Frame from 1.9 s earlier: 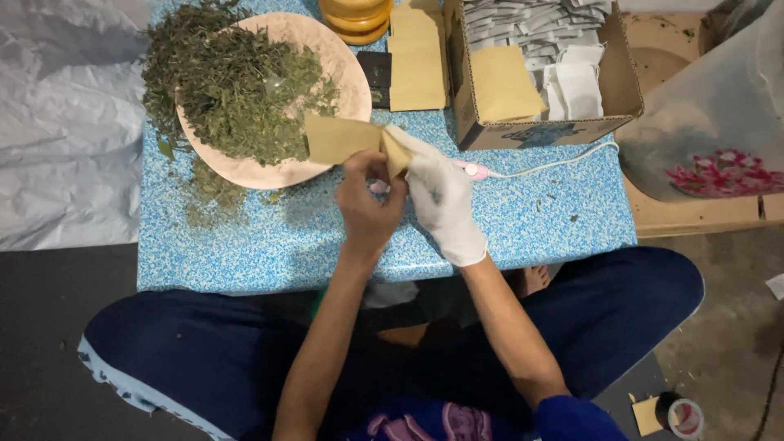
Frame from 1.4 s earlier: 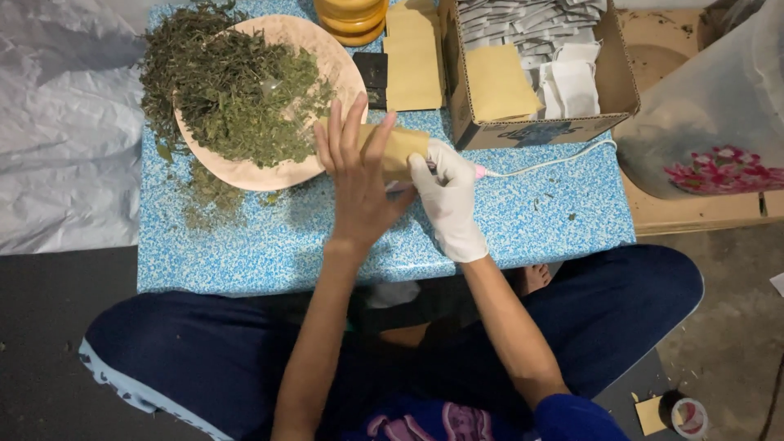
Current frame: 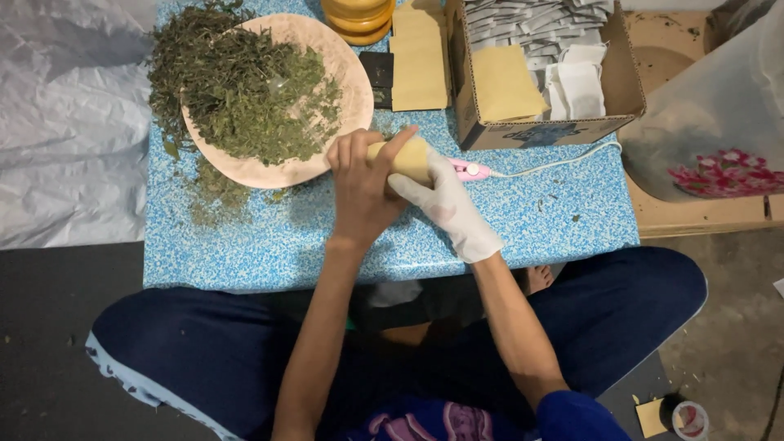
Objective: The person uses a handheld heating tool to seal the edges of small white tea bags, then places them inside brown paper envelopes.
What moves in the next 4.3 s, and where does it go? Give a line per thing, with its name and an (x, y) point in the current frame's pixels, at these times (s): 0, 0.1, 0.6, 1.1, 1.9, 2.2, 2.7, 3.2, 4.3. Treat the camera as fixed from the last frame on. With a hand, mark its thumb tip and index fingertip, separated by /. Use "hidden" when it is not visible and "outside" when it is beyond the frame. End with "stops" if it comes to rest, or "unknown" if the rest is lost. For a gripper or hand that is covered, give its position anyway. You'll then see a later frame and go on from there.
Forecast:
brown paper envelope: (394, 159) (396, 159) (333, 150) (351, 152) stops
white tea bag: hidden hidden (400, 158) (403, 155) (423, 129) (429, 128) (417, 136) (414, 139) (406, 144)
left hand: (420, 169)/(414, 127) (423, 176)/(413, 123) (372, 160)/(340, 123) (389, 172)/(357, 117) (400, 175)/(367, 114) (404, 177)/(369, 109) (402, 173)/(362, 104) (402, 173)/(362, 103) (394, 169)/(367, 109)
right hand: (385, 187)/(389, 157) (390, 188)/(392, 161) (456, 128)/(441, 118) (405, 165)/(418, 132) (437, 132)/(440, 114) (447, 132)/(450, 110) (436, 139)/(437, 119) (429, 143)/(426, 124) (413, 154)/(433, 173)

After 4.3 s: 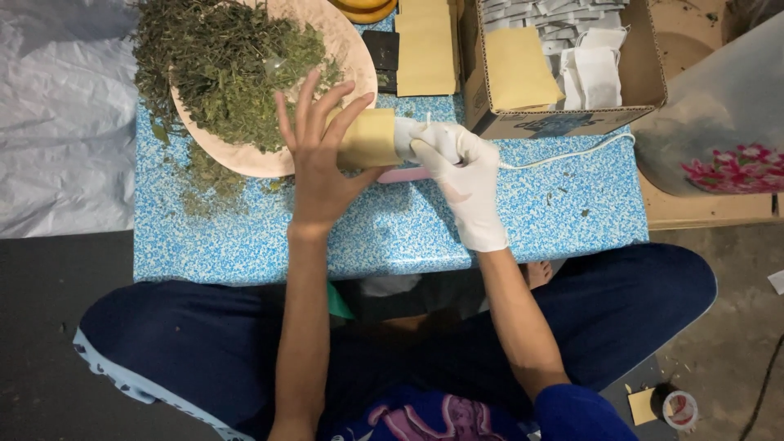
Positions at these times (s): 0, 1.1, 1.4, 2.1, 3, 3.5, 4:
brown paper envelope: (356, 137) (367, 137) (369, 136) (338, 127) (338, 124) (362, 104) (401, 120)
left hand: (398, 161)/(372, 97) (396, 161)/(379, 97) (402, 158)/(380, 94) (324, 122)/(343, 102) (342, 130)/(360, 112) (381, 140)/(260, 41) (396, 153)/(422, 95)
right hand: (421, 148)/(444, 168) (405, 166)/(408, 134) (407, 154)/(406, 137) (369, 175)/(358, 168) (340, 223)/(368, 173) (407, 162)/(391, 125) (412, 146)/(429, 156)

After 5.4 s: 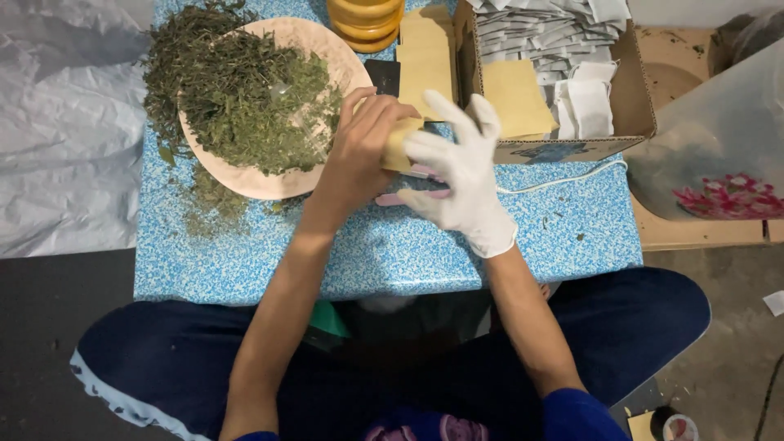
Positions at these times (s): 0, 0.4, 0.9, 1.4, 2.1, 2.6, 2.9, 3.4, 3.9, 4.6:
brown paper envelope: (397, 141) (395, 141) (398, 147) (397, 136) (419, 146) (421, 151) (409, 161) (402, 154) (383, 137) (341, 119)
pink handheld heat sealer: (421, 186) (421, 186) (421, 186) (421, 186) (421, 186) (421, 186) (421, 186) (421, 186) (419, 203) (431, 162)
left hand: (421, 151)/(418, 118) (424, 162)/(410, 111) (406, 162)/(415, 118) (433, 156)/(404, 125) (417, 141)/(416, 126) (421, 154)/(413, 143) (410, 140)/(413, 136) (399, 126)/(392, 133) (366, 103)/(370, 110) (314, 95)/(318, 100)
right hand: (387, 187)/(395, 149) (426, 160)/(408, 141) (390, 193)/(398, 154) (446, 151)/(451, 92) (426, 134)/(452, 109) (445, 127)/(452, 127) (436, 130)/(440, 120) (445, 129)/(444, 113) (396, 216)/(399, 146) (424, 182)/(437, 134)

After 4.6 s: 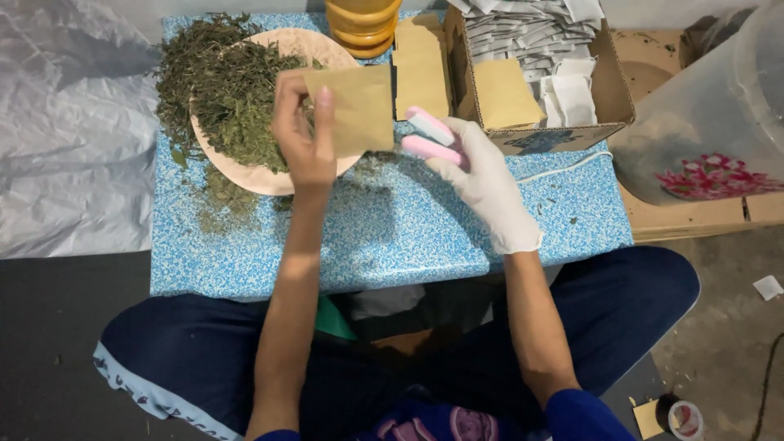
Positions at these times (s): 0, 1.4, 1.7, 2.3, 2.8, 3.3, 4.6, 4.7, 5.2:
brown paper envelope: (350, 110) (405, 167) (410, 165) (407, 168) (404, 167) (412, 163) (413, 157) stops
pink handheld heat sealer: (432, 138) (431, 137) (425, 141) (415, 144) (413, 139) (421, 137) (442, 127) stops
left hand: (327, 89)/(329, 95) (410, 141)/(400, 138) (407, 143)/(403, 130) (417, 144)/(408, 153) (407, 141)/(407, 144) (410, 146)/(409, 141) (410, 140)/(409, 142) stops
right hand: (427, 166)/(437, 124) (411, 161)/(433, 134) (408, 163)/(424, 137) (397, 168)/(415, 139) (389, 154)/(421, 109) (394, 148)/(437, 97) (420, 143)/(463, 128) (427, 138)/(470, 131) (426, 132)/(474, 135)

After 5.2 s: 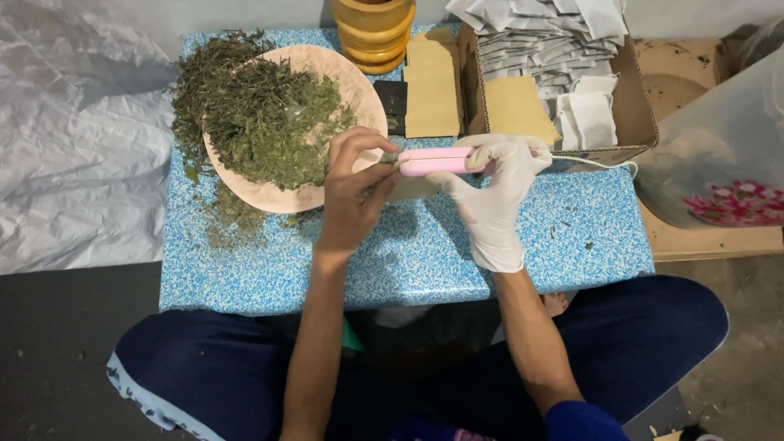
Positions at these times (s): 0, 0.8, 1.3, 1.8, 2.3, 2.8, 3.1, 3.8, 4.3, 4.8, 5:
brown paper envelope: (409, 186) (408, 184) (409, 180) (402, 174) (385, 167) (385, 168) (395, 178) (405, 186) (411, 189) (409, 198) (406, 195)
pink handheld heat sealer: (439, 160) (447, 157) (461, 153) (469, 151) (476, 144) (471, 141) (453, 149) (425, 161) (425, 164) (416, 173) (416, 170)
left hand: (407, 167)/(407, 168) (405, 166)/(401, 172) (404, 164)/(396, 174) (393, 162)/(391, 169) (368, 154)/(369, 163) (365, 152)/(368, 164) (382, 159)/(383, 171) (402, 163)/(404, 163) (408, 168)/(407, 168) (410, 182)/(412, 166) (409, 180)/(414, 161)
right hand: (424, 163)/(474, 169) (430, 159)/(484, 168) (445, 154)/(498, 168) (450, 155)/(507, 169) (460, 141)/(514, 163) (455, 149)/(506, 157) (436, 157)/(490, 159) (404, 182)/(439, 129) (403, 184)/(433, 140) (394, 190)/(421, 149) (396, 191)/(420, 148)

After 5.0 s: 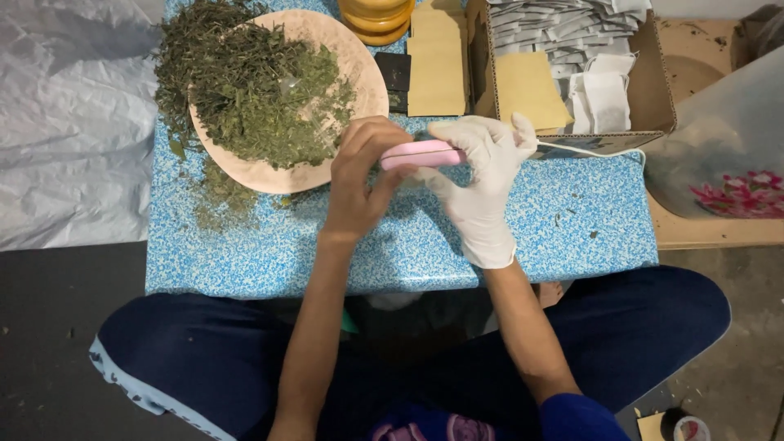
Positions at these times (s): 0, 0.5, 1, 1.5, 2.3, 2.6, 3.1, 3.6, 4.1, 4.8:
brown paper envelope: (412, 181) (412, 182) (412, 184) (412, 183) (410, 177) (410, 174) (405, 169) (402, 164) (401, 162) (380, 153)
pink handheld heat sealer: (424, 154) (427, 155) (434, 149) (436, 150) (442, 146) (446, 144) (455, 140) (465, 135) (476, 132) (461, 135)
left hand: (416, 165)/(421, 144) (418, 166)/(421, 145) (416, 160)/(413, 157) (421, 161)/(405, 168) (418, 158)/(399, 169) (416, 156)/(398, 168) (405, 150)/(388, 165) (401, 150)/(385, 163) (396, 147)/(382, 162) (373, 147)/(375, 141)
right hand: (402, 177)/(428, 130) (403, 165)/(451, 153) (411, 146)/(461, 154) (419, 146)/(473, 161) (424, 142)/(485, 159) (428, 139)/(486, 156) (439, 141)/(496, 154) (448, 137)/(505, 156) (452, 126)/(513, 148) (447, 151)/(501, 153)

